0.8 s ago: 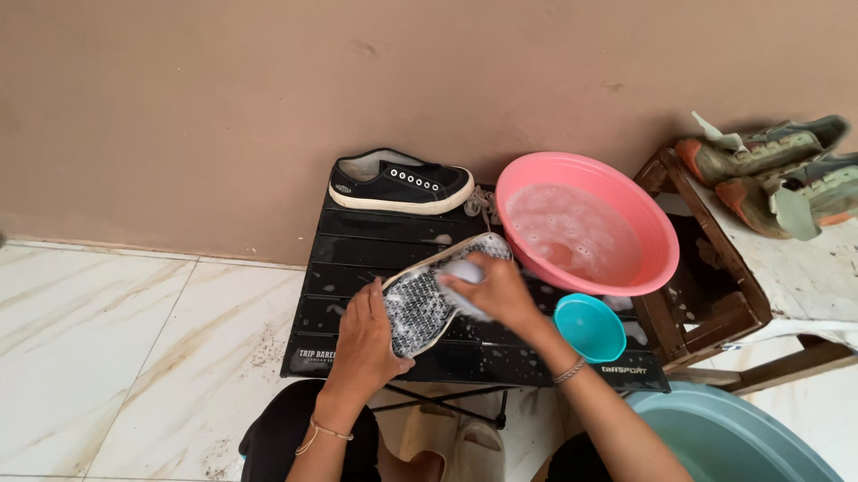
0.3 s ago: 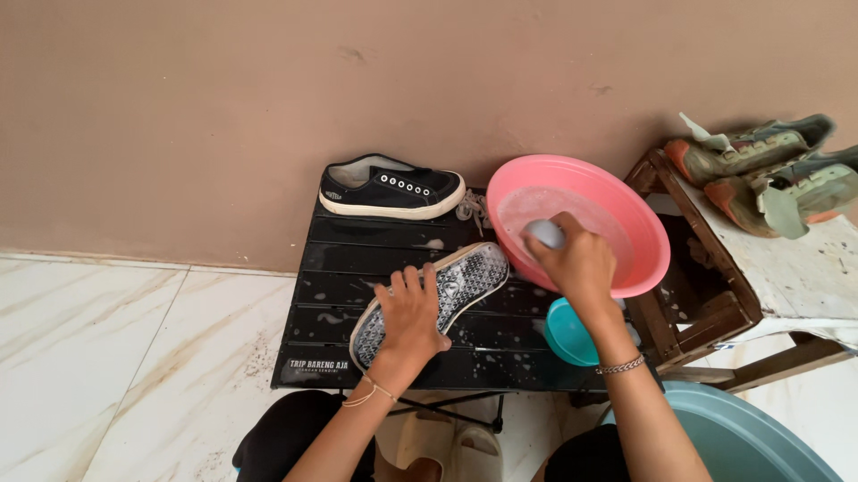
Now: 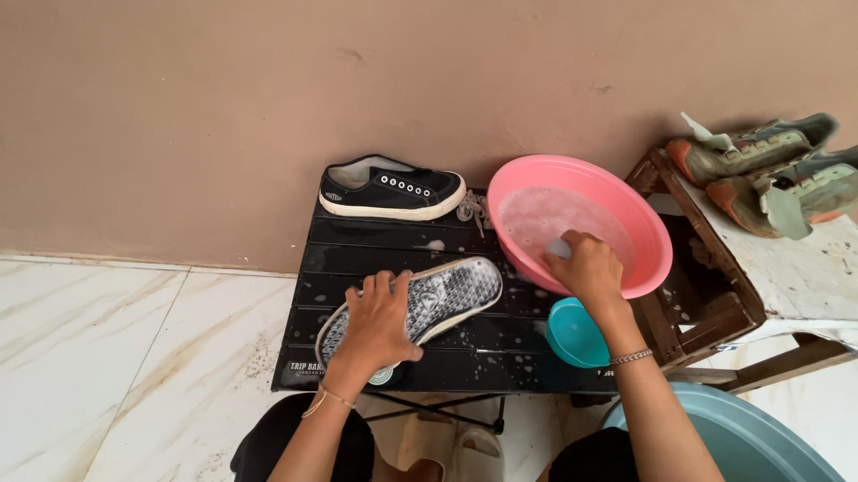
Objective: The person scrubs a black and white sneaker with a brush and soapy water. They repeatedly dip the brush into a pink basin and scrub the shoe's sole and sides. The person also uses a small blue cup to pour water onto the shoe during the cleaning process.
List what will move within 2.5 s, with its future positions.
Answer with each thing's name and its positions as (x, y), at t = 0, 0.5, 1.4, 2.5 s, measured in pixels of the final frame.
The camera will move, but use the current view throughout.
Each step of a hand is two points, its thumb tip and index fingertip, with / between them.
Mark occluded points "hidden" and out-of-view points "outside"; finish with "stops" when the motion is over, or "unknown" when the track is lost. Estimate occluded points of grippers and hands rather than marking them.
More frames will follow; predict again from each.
pale gray scrub brush: (559, 250) (476, 285) (436, 302) (452, 285)
right hand: (543, 254)/(561, 241) (457, 305)/(473, 283) (427, 306)/(442, 290) (440, 292)/(458, 276)

